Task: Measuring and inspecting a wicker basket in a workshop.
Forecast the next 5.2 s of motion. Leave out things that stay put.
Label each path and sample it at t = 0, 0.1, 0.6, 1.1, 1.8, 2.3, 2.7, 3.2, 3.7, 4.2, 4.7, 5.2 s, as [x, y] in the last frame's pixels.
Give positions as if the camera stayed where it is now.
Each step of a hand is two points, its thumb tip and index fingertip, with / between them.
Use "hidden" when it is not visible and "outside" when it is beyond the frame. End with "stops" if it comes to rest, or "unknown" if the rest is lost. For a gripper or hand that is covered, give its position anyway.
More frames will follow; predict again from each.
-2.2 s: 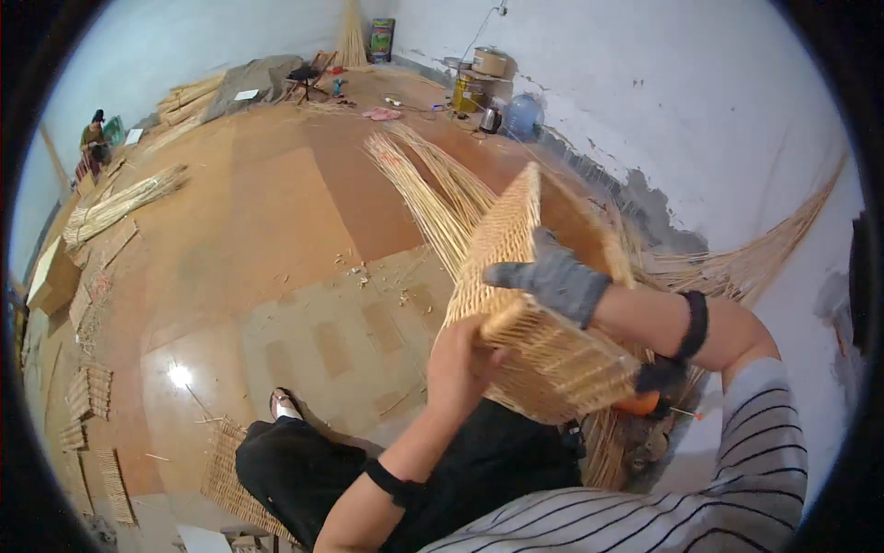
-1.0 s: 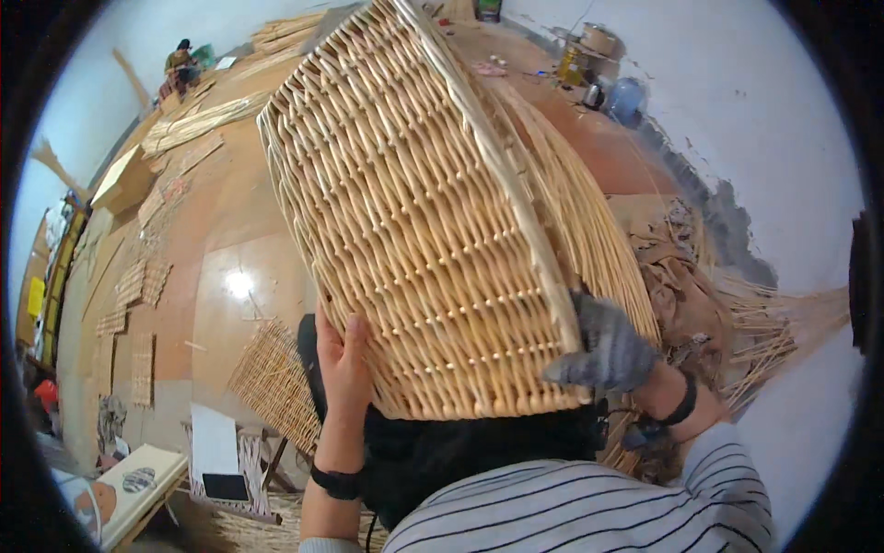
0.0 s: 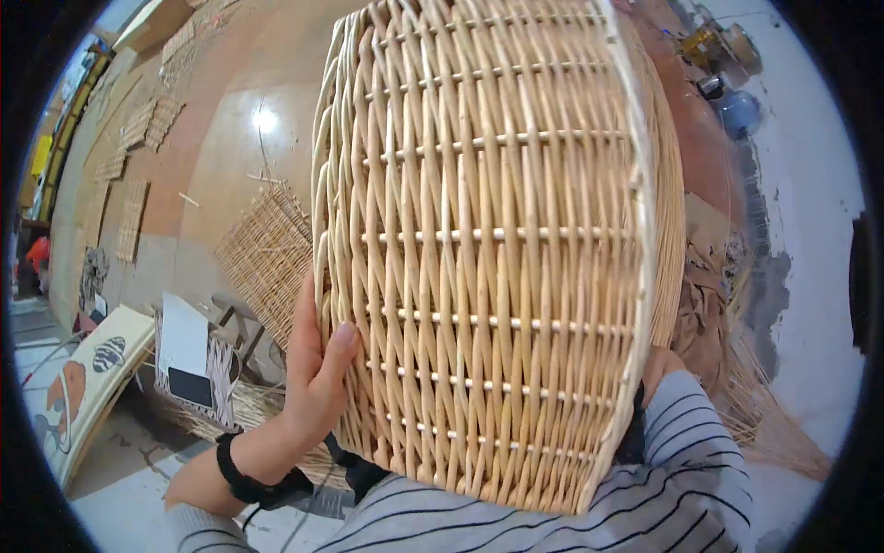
rectangular wicker basket: [483, 249] [481, 251] [476, 252] [520, 178] [454, 218] [453, 207] [455, 215] [463, 216] [476, 215] [471, 226] [550, 187] [639, 336]
left hand: [343, 324]/[323, 266] [338, 319]/[320, 257] [355, 310]/[344, 261] [424, 215]/[440, 220] [406, 236]/[401, 247] [402, 241]/[394, 247] [410, 243]/[398, 248] [409, 206]/[397, 211] [388, 167]/[378, 165] [370, 214]/[358, 219] [325, 142]/[331, 124] [460, 460]/[467, 465]
right hand: [542, 378]/[524, 364] [545, 368]/[528, 356] [526, 377]/[505, 369] [450, 203]/[444, 201] [559, 247]/[557, 251] [519, 273]/[532, 283] [516, 266]/[536, 274] [509, 174]/[525, 175] [562, 262]/[571, 262] [554, 224]/[567, 226] [686, 180]/[701, 179] [750, 339]/[763, 319]

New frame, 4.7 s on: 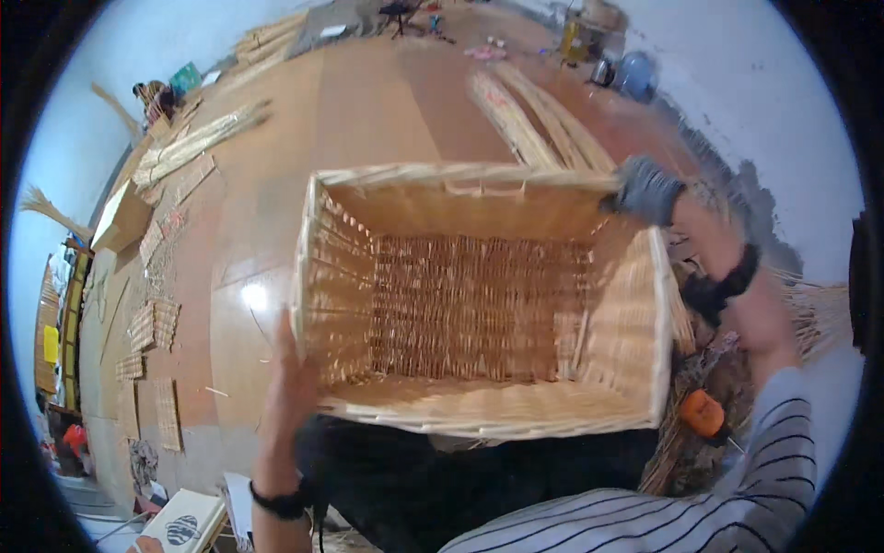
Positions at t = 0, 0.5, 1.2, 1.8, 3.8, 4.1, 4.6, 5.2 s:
rectangular wicker basket: [481, 301] [593, 365] [649, 318] [439, 325] [433, 312] [435, 309] [444, 338] [447, 345]
left hand: [308, 343]/[308, 325] [480, 528]/[481, 530] [476, 466]/[476, 449] [422, 375]/[403, 364] [406, 377]/[401, 388] [400, 366]/[393, 375] [422, 404]/[416, 415] [396, 357]/[388, 368]
right hand: [604, 208]/[619, 194] [738, 294]/[743, 265] [773, 259]/[781, 238] [516, 346]/[532, 343] [504, 342]/[517, 344] [502, 343]/[513, 346] [506, 361]/[529, 355] [473, 274]/[485, 273]

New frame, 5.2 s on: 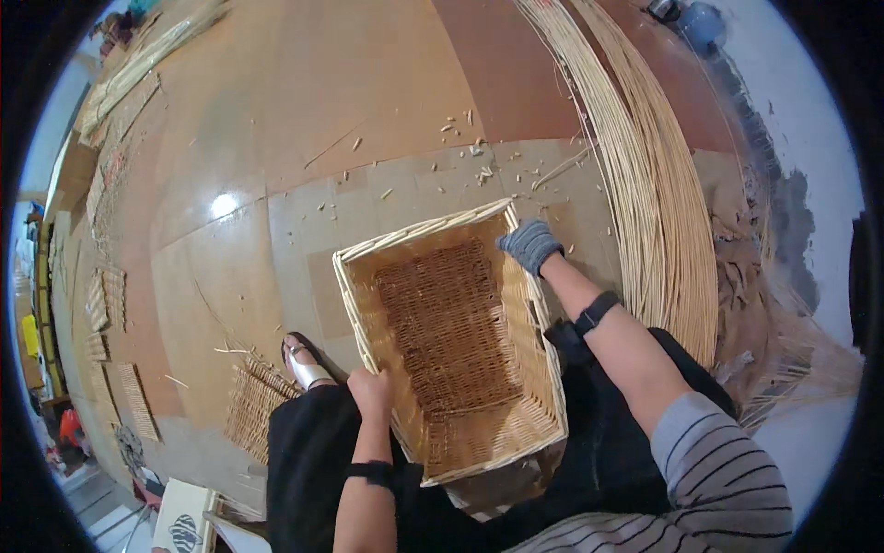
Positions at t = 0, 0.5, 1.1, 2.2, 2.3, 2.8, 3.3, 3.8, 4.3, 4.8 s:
blue tape measure: [620, 320] [620, 320] [613, 305] [536, 486] [571, 434] [606, 396] [598, 391] [595, 407] [608, 398] [606, 391]
left hand: [385, 366]/[375, 377] [399, 394]/[390, 393] [390, 408]/[385, 412] [451, 489]/[451, 488] [383, 463]/[383, 463] [400, 447]/[397, 445] [397, 451]/[394, 451] [393, 450]/[394, 453] [396, 447]/[395, 443] [449, 416]/[449, 408]
right hand: [495, 246]/[510, 242] [624, 291]/[623, 285] [614, 305]/[620, 294] [536, 488]/[543, 475] [561, 438]/[571, 422] [597, 385]/[605, 341] [589, 387]/[600, 341] [590, 405]/[592, 392] [604, 358]/[596, 372] [609, 349]/[596, 362]

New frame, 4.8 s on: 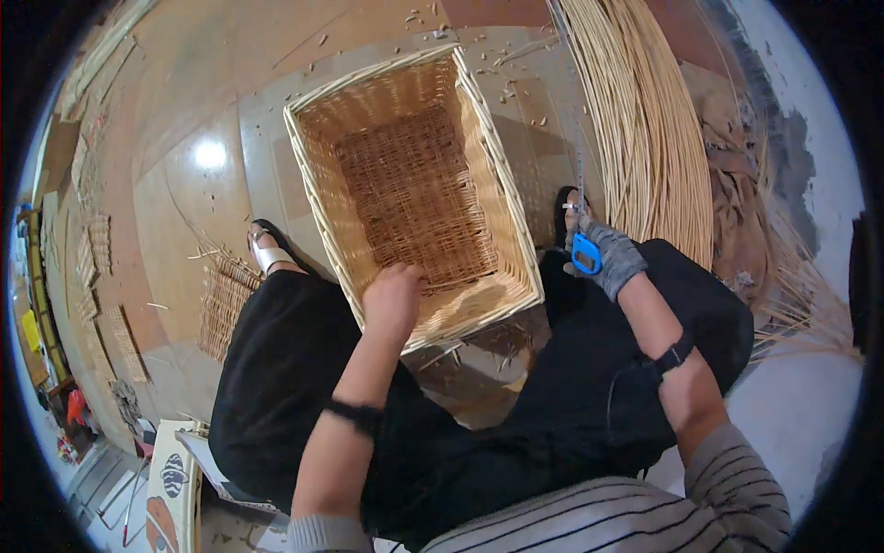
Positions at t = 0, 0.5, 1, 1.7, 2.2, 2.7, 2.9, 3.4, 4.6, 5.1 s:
rectangular wicker basket: [413, 200] [413, 200] [413, 200] [413, 200] [413, 200] [413, 200] [413, 200] [405, 200] [392, 194] [415, 197]
blue tape measure: [586, 253] [590, 267] [584, 270] [559, 77] [503, 59] [499, 59] [511, 74] [654, 206] hidden hidden
short wicker offcut: [450, 285] [468, 287] [459, 294] [173, 186] [156, 198] stops
left hand: [408, 287]/[409, 280] [437, 298]/[434, 296] [424, 305]/[422, 301] [256, 166]/[254, 165] [275, 127]/[276, 146] [274, 129]/[276, 152] [266, 149]/[279, 165] [352, 297]/[362, 309] [383, 296]/[383, 298] [381, 271]/[381, 251]
right hand: [586, 208]/[573, 226] [593, 229]/[581, 241] [586, 236]/[574, 244] [547, 74]/[559, 77] [498, 56]/[511, 56] [498, 55]/[507, 55] [508, 69]/[515, 72] [646, 192]/[653, 204] [532, 218]/[528, 223] [529, 273]/[535, 265]

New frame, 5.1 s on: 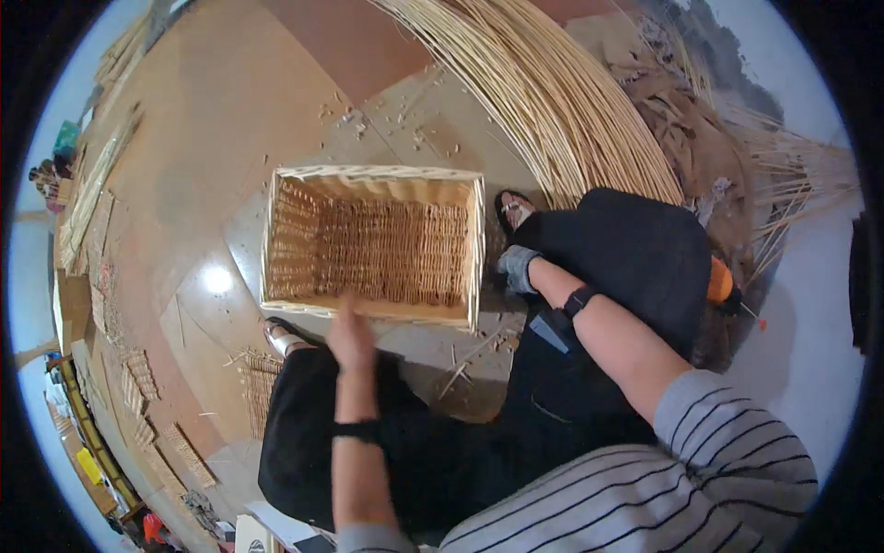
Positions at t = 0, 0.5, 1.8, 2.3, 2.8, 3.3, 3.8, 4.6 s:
rectangular wicker basket: [376, 249] [378, 260] [404, 257] [410, 282] [417, 291] [430, 287] [429, 298] [451, 307]
left hand: [369, 316]/[364, 301] [376, 342]/[368, 338] [313, 370]/[314, 351] [273, 394]/[301, 366] [293, 387]/[323, 371] [327, 412]/[322, 382] [335, 425]/[327, 383] unknown
right hand: [504, 276]/[508, 267] [486, 234]/[481, 236] [530, 212]/[527, 195] [581, 227]/[569, 198] [575, 239]/[567, 215] [556, 214]/[544, 221] [560, 219]/[547, 231] [588, 229]/[574, 236]

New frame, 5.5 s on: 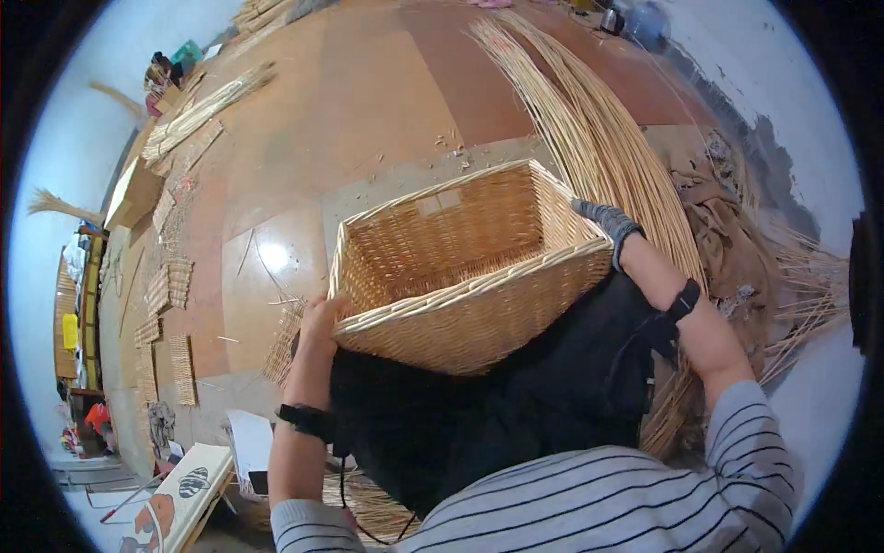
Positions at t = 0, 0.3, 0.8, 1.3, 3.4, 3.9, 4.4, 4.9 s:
short brown mallet: hidden hidden hidden hidden hidden [509, 311] [540, 260] [583, 235]
left hand: [343, 298]/[345, 292] [411, 302]/[404, 272] [435, 282]/[422, 281] [434, 285]/[420, 284] [363, 337]/[350, 316] [413, 282]/[400, 278] [443, 276]/[430, 266] [461, 269]/[449, 261]
right hand: [575, 202]/[571, 212] [515, 264]/[525, 232] [477, 274]/[502, 258] [458, 273]/[482, 260] [692, 309]/[680, 313] [541, 336]/[528, 323] [572, 288]/[570, 281] [582, 284]/[584, 264]

